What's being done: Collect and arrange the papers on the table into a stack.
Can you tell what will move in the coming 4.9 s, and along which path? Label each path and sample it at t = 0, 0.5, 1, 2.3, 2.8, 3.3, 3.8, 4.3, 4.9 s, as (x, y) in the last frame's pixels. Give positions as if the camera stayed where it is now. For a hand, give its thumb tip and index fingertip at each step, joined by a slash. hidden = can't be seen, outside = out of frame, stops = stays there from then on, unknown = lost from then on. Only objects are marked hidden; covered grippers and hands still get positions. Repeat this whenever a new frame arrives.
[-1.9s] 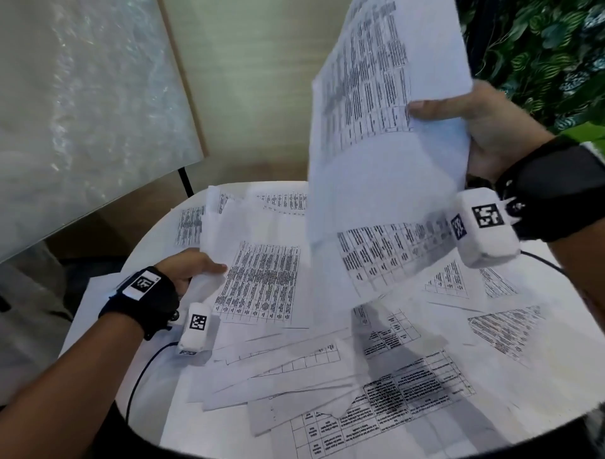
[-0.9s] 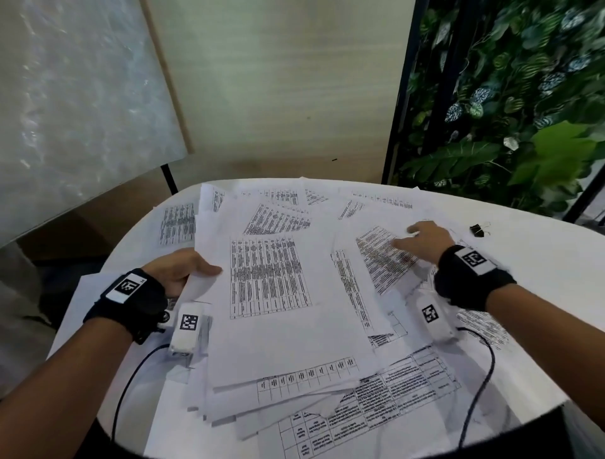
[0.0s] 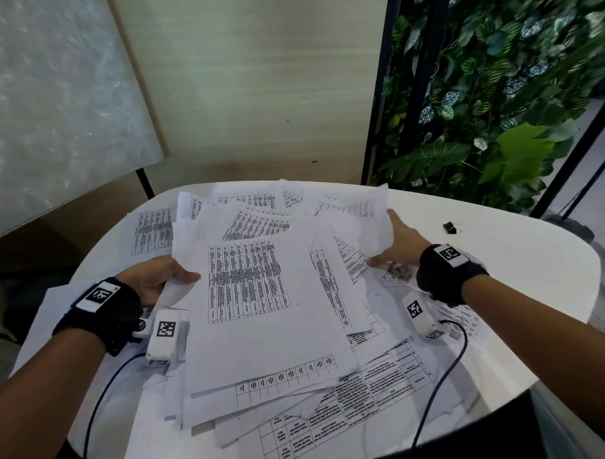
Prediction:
thick stack of printed papers: (265, 303) (265, 303) (260, 320) (263, 305) (261, 301) (258, 302) (251, 308) (261, 307) (260, 313)
bunch of printed sheets: (354, 246) (368, 202) (296, 213) (289, 279) (292, 284) (284, 266) (254, 307) hidden hidden
bunch of printed sheets: hidden hidden hidden (338, 212) (338, 212) (338, 212) (338, 212) (338, 212) (350, 222)
left hand: (194, 282)/(202, 271) (194, 282)/(202, 275) (195, 282)/(202, 276) (209, 268)/(214, 259) (209, 273)/(211, 263) (207, 273)/(215, 266) (214, 269)/(214, 261) (212, 281)/(223, 263) (205, 280)/(210, 269)
right hand: (367, 261)/(392, 211) (405, 193)/(396, 170) (354, 202)/(351, 201) (345, 244)/(349, 249) (312, 241)/(321, 232) (326, 218)/(326, 223) (288, 245)/(290, 237) (313, 246)/(305, 245) (373, 241)/(404, 210)

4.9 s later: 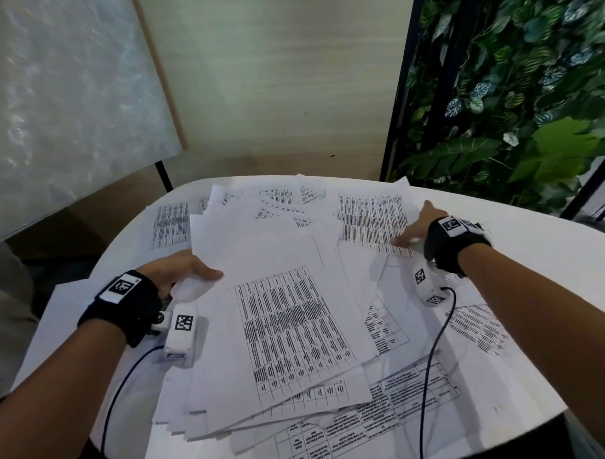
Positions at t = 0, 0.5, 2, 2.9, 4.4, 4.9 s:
thick stack of printed papers: (276, 312) (283, 307) (282, 299) stops
bunch of printed sheets: (373, 222) (392, 112) hidden hidden hidden hidden
bunch of printed sheets: hidden hidden (388, 250) (368, 153) hidden hidden
bunch of printed sheets: hidden hidden hidden (403, 269) (380, 243) (410, 223)
right hand: (395, 242)/(428, 210) (434, 133)/(443, 123) (399, 272)/(428, 217) (412, 163)/(422, 156) (366, 252)/(393, 201) (428, 193)/(419, 182)

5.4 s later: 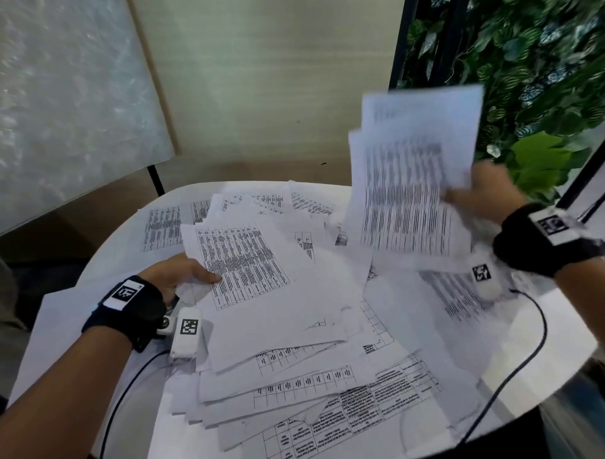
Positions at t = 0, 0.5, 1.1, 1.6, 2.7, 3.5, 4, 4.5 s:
thick stack of printed papers: (269, 298) (271, 313) (270, 293) (264, 298) (272, 291) (270, 302) (266, 288) (266, 291)
bunch of printed sheets: (411, 185) (326, 212) (363, 166) (301, 268) hidden hidden hidden hidden
printed sheet: hidden hidden hidden hidden (388, 277) (310, 220) hidden hidden
left hand: (219, 281)/(223, 272) (220, 278)/(216, 284) (217, 283)/(221, 274) (211, 230)/(222, 244) (226, 272)/(223, 270) stops
right hand: (440, 194)/(457, 193) (349, 232)/(358, 213) (388, 163)/(396, 180) (306, 263)/(326, 245) (381, 281)/(403, 263) (339, 184)/(358, 179) (320, 240)/(324, 234) (366, 216)/(376, 207)

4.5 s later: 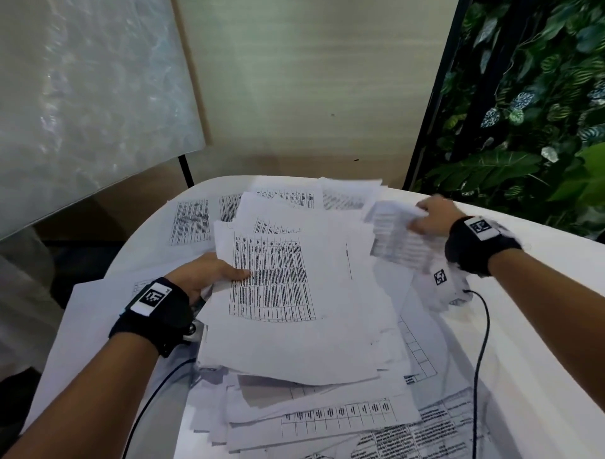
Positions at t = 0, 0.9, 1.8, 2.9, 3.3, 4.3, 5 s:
thick stack of printed papers: (293, 298) (288, 310) (292, 300) (295, 298) (261, 303) (276, 309) (290, 301)
printed sheet: (402, 241) (303, 277) hidden hidden hidden hidden hidden
printed sheet: (345, 199) (345, 199) (341, 192) (299, 299) hidden hidden hidden
bunch of printed sheets: hidden hidden hidden hidden (370, 270) (462, 230) (419, 172)
left hand: (249, 276)/(250, 271) (248, 229)/(256, 246) (250, 282)/(250, 271) (258, 272)/(254, 265) (201, 291)/(205, 279) (226, 297)/(223, 305) (224, 286)/(222, 284)
right hand: (406, 224)/(418, 214) (333, 288)/(350, 254) (351, 206)/(361, 202) (335, 242)/(339, 229) (377, 275)/(402, 244) (526, 228)/(543, 227) (478, 213)/(493, 200)

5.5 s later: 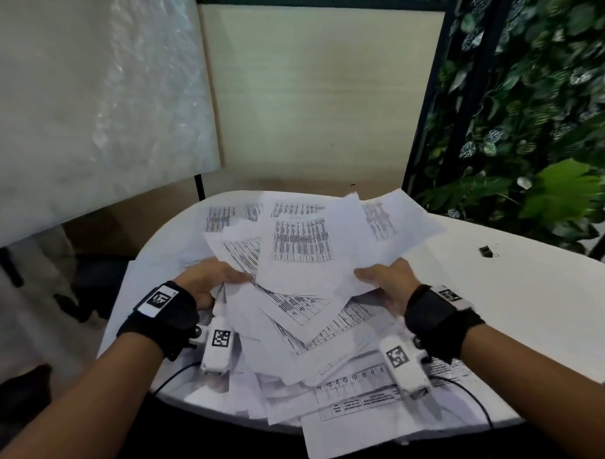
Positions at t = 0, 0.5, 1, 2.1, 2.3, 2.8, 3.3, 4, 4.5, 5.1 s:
thick stack of printed papers: (293, 303) (299, 294) (292, 301) (294, 303) (298, 305) (299, 299) (298, 301) (292, 269) (322, 116) (334, 101)
bunch of printed sheets: (317, 256) (303, 254) (298, 253) (299, 276) (299, 273) hidden hidden hidden hidden hidden
printed sheet: hidden hidden (371, 235) (371, 235) (371, 235) (377, 252) (380, 204) hidden hidden hidden
left hand: (257, 278)/(254, 280) (246, 288)/(257, 275) (241, 244)/(255, 256) (235, 246)/(246, 262) (242, 247)/(251, 267) (242, 285)/(249, 284) (246, 274)/(249, 275) (248, 266)/(251, 247) (267, 154)/(252, 163) (278, 106)/(274, 94)
right hand: (355, 274)/(365, 272) (352, 244)/(380, 247) (340, 259)/(347, 245) (347, 266)/(347, 266) (348, 263)/(349, 269) (392, 264)/(420, 254) (405, 201)/(415, 202) (344, 248)/(373, 234) (370, 143)/(385, 105) (382, 99)/(404, 88)

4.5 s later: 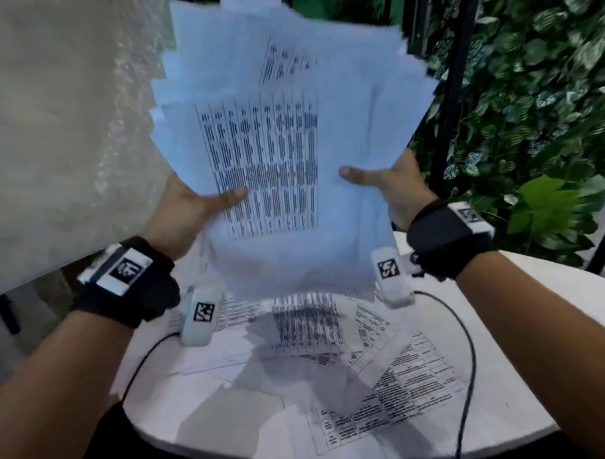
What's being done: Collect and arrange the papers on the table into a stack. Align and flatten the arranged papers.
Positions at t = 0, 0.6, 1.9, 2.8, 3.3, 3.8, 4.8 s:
thick stack of printed papers: (293, 156) (305, 142) (303, 223) (307, 212) (313, 217) (315, 219) (312, 234)
left hand: (246, 193)/(231, 202) (255, 150)/(251, 140) (257, 220)/(253, 198) (273, 215)/(263, 184) (241, 114)/(222, 151) (256, 79)/(222, 133) (254, 124)/(253, 160)
right hand: (340, 176)/(350, 143) (347, 138)/(366, 128) (336, 219)/(340, 183) (340, 175)/(351, 149) (331, 245)/(344, 210) (332, 244)/(339, 208) (332, 231)/(340, 220)

